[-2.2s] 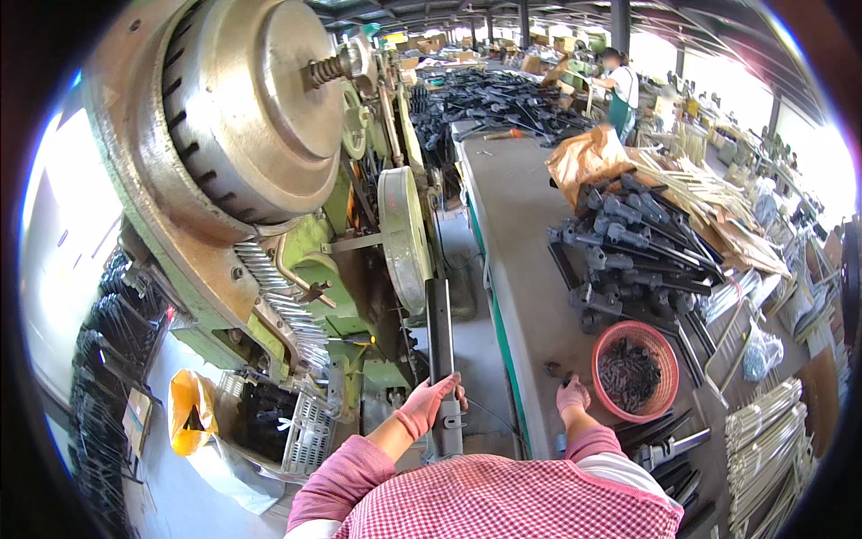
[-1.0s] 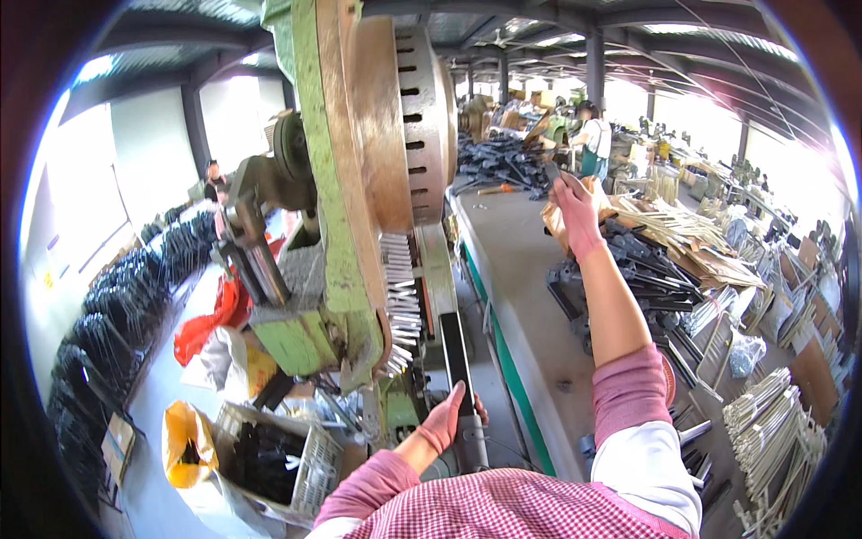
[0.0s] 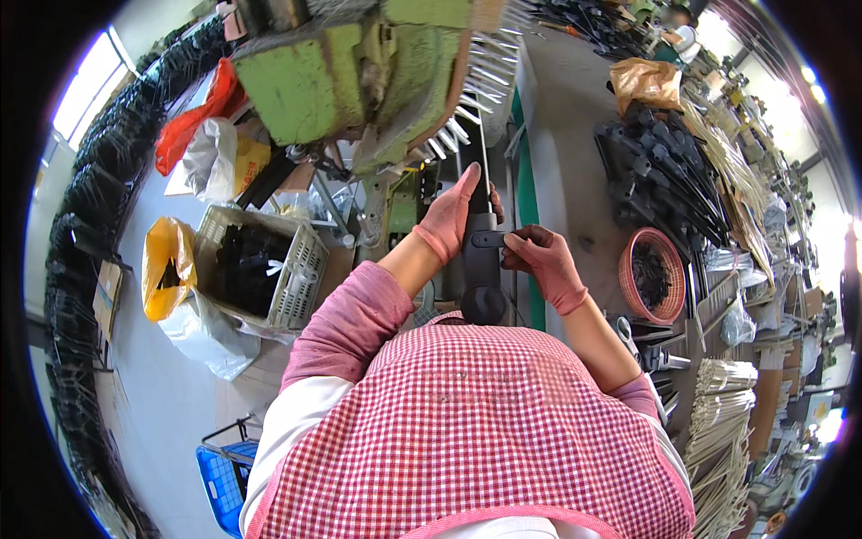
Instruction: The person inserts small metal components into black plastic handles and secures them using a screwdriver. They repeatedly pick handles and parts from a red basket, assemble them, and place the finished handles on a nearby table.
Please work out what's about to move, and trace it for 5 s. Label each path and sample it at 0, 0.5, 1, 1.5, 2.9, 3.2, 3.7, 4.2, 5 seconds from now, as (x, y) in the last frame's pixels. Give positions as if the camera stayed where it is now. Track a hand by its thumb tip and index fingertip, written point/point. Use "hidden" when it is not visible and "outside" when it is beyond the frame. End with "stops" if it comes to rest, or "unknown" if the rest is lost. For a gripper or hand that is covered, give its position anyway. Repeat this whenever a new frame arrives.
black tube handle with grey joint: (478, 216) (395, 201) (349, 170) (341, 187) (347, 188) (348, 184) (343, 185) stops
small black plastic clip: (488, 240) (416, 212) hidden hidden hidden hidden hidden hidden hidden
left hand: (476, 166)/(489, 187) (381, 206)/(389, 200) (357, 207)/(365, 193) (363, 190)/(366, 210) (343, 166)/(341, 179) (347, 168)/(348, 176) (344, 168)/(344, 179) (339, 169)/(339, 177) (338, 170)/(336, 178)
right hand: (511, 238)/(506, 240) (412, 242)/(421, 223) (378, 195)/(377, 192) (368, 226)/(381, 203) (370, 232)/(391, 209) stops

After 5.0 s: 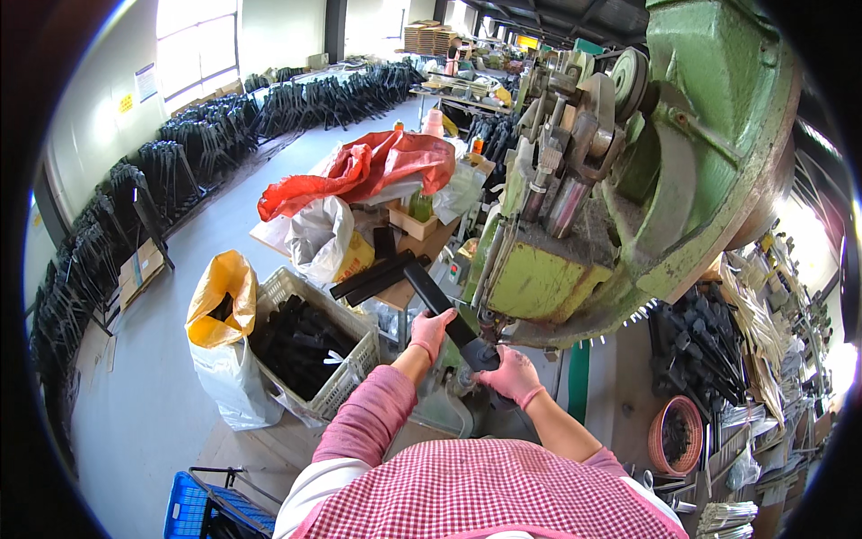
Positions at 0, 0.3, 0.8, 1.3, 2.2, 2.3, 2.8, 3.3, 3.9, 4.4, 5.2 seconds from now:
black tube handle with grey joint: (458, 330) (459, 330) (455, 329) (502, 353) (667, 388) (693, 382) hidden hidden hidden hidden hidden
black tube handle with grey joint: hidden hidden hidden (670, 506) (670, 506) (670, 506) (670, 506) (695, 496) (598, 396) (582, 387) (559, 391)
small black plastic clip: (626, 408) (626, 408) (626, 408) (626, 408) (626, 408) (626, 408) (626, 408) (626, 408) (626, 408) (617, 409) (567, 414)
left hand: (453, 309)/(447, 314) (453, 308)/(448, 313) (451, 308)/(446, 312) (401, 300)/(407, 314) (614, 399)/(612, 401) (589, 406)/(586, 407) (495, 425)/(493, 420) (614, 424)/(612, 430) (604, 383)/(604, 388) (588, 377)/(587, 378) (569, 369)/(561, 366)
right hand: (477, 378)/(496, 360) (477, 377)/(496, 360) (475, 377)/(492, 351) (497, 376)/(522, 364) (649, 398)/(641, 402) (679, 378)/(672, 384) (675, 503)/(679, 512) (679, 489)/(677, 490) (621, 406)/(624, 416) (609, 410)/(610, 410) (576, 415)/(572, 412)

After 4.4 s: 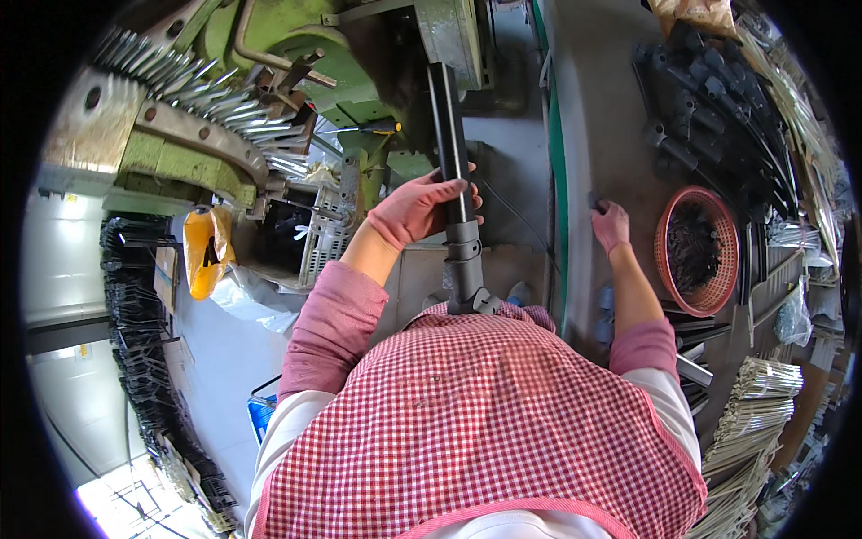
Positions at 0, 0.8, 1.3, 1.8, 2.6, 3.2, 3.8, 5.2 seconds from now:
black tube handle with grey joint: (457, 195) (414, 212) (321, 176) (299, 172) (304, 182) (491, 222) hidden hidden
red plastic basket of small parts: (696, 251) (696, 251) (696, 251) (696, 251) (696, 251) (696, 251) (696, 251) (673, 248)
small black plastic clip: (597, 203) (431, 244) hidden hidden hidden hidden hidden hidden
left hand: (461, 178)/(476, 175) (414, 178)/(414, 173) (319, 205)/(313, 191) (309, 190)/(320, 179) (300, 172)/(310, 172) (294, 252)/(297, 259) (380, 281)/(377, 283) (656, 219)/(666, 212)
right hand: (588, 204)/(594, 202) (454, 241)/(461, 232) (336, 199)/(352, 192) (315, 209)/(327, 188) (324, 227)/(345, 198) (464, 259)/(476, 257) (674, 320)/(685, 336) (641, 257)/(650, 251)

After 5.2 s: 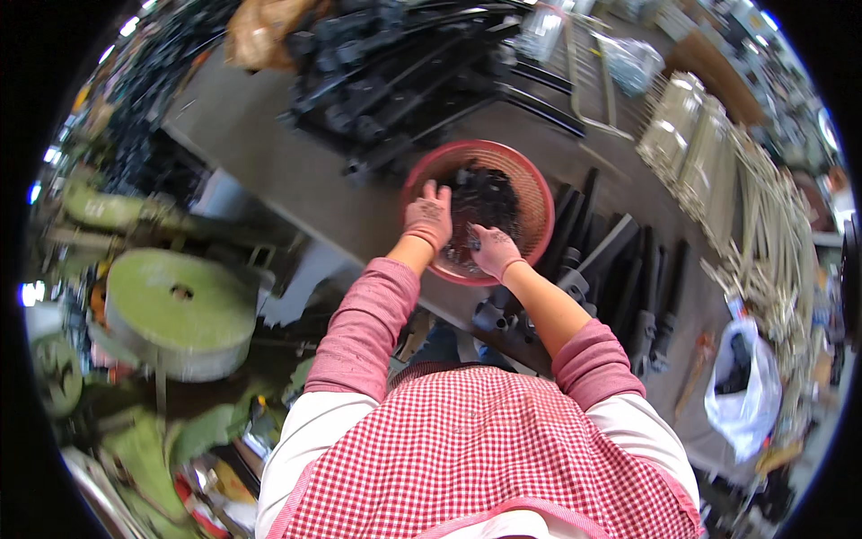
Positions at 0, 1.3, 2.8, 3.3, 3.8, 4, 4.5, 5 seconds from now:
small black plastic clip: hidden hidden hidden hidden hidden (460, 205) (481, 191) (465, 184)
bunch of small metal springs: (474, 241) (502, 210) (503, 212) (497, 216) (509, 210) (513, 210) (519, 203) (499, 195)
left hand: (443, 212)/(442, 194) (487, 215)/(490, 203) (483, 212)/(487, 206) (488, 213)/(494, 207) (476, 205)/(474, 202) (474, 212)/(469, 198) (490, 201)/(490, 191) (467, 187)/(475, 186)
right hand: (471, 248)/(471, 230) (492, 212)/(489, 207) (505, 210)/(502, 206) (501, 210)/(494, 209) (499, 211)/(496, 207) (502, 211)/(501, 207) (506, 205)/(507, 197) (489, 202)/(485, 195)

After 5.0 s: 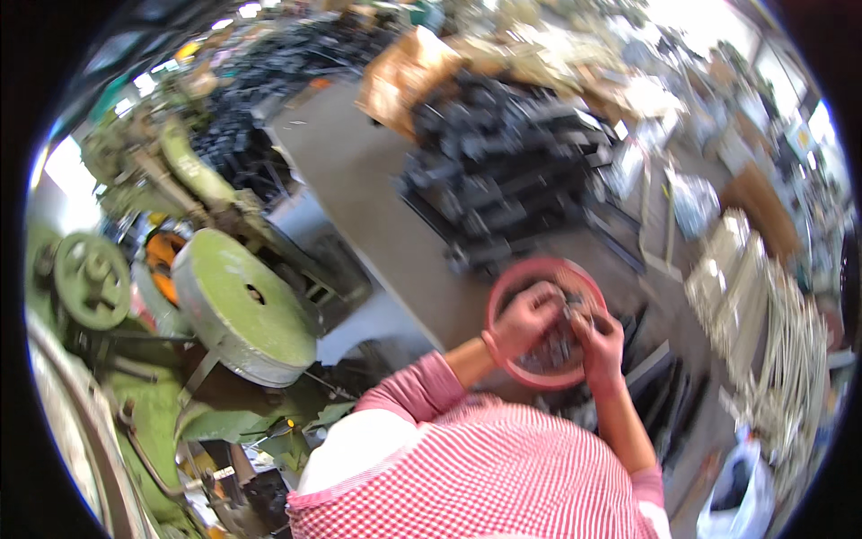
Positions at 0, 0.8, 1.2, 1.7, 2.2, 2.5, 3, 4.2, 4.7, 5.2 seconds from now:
small black plastic clip: (570, 303) (563, 313) (516, 321) (458, 319) (465, 318) stops
small black plastic clip: hidden hidden hidden hidden hidden (558, 297) (561, 306) (555, 342) (471, 301) (446, 298)
bunch of small metal springs: (583, 315) (582, 327) (554, 333) (584, 339) (582, 350) (582, 338) (580, 335) (569, 360) (600, 356) (593, 347)
left hand: (560, 304)/(566, 304) (552, 317)/(553, 317) (500, 319)/(512, 314) (453, 315)/(453, 324) (522, 318)/(518, 318) (558, 321)/(561, 311) (565, 324)/(566, 319) (536, 346)/(547, 339) (474, 306)/(468, 300) (540, 326)/(538, 322)
right hand: (576, 319)/(572, 313) (564, 324)/(563, 324) (545, 328)/(538, 327) (588, 332)/(581, 326) (588, 338)/(581, 334) (584, 333)/(580, 330) (580, 327)/(574, 328) (556, 351)/(552, 350) (608, 341)/(596, 343) (588, 345)/(585, 339)

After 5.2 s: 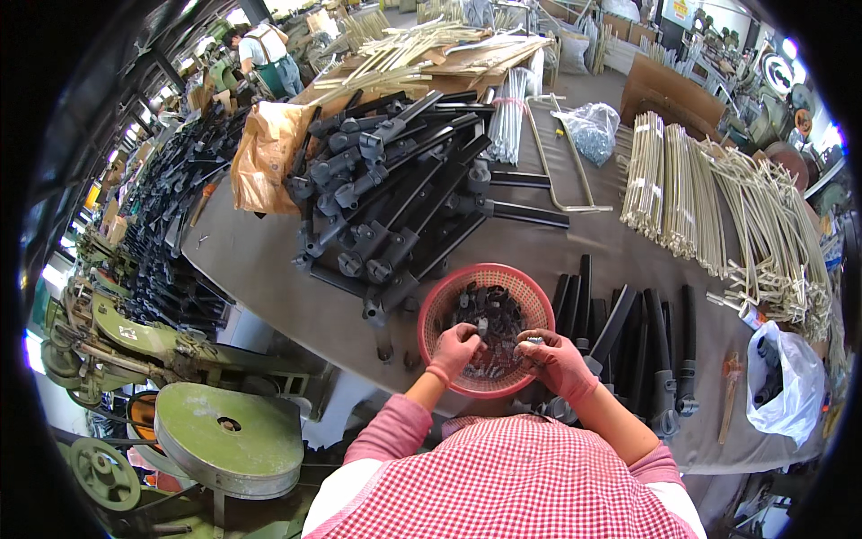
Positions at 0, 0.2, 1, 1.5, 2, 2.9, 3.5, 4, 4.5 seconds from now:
small black plastic clip: (481, 326) (478, 322) (461, 315) (452, 313) (466, 315) (393, 371) (367, 356) stops
small black plastic clip: hidden hidden hidden hidden hidden hidden hidden (474, 317) (490, 328)
bunch of small metal springs: (533, 342) (516, 330) (507, 327) (524, 302) (505, 324) (524, 334) (533, 329) (543, 329) (528, 334)
left hand: (479, 338)/(478, 334) (492, 340)/(489, 324) (485, 328)/(482, 317) (470, 319)/(473, 320) (468, 323)/(482, 321) (389, 362)/(393, 365) (413, 335)/(407, 333) (471, 327)/(466, 322) (485, 345)/(493, 335)
right hand: (526, 343)/(522, 337) (512, 332)/(507, 327) (498, 330)/(500, 328) (515, 310)/(511, 302) (491, 329)/(487, 325) (514, 338)/(503, 329) (539, 326)/(523, 319) (543, 326)/(532, 312) (518, 337)/(506, 323)

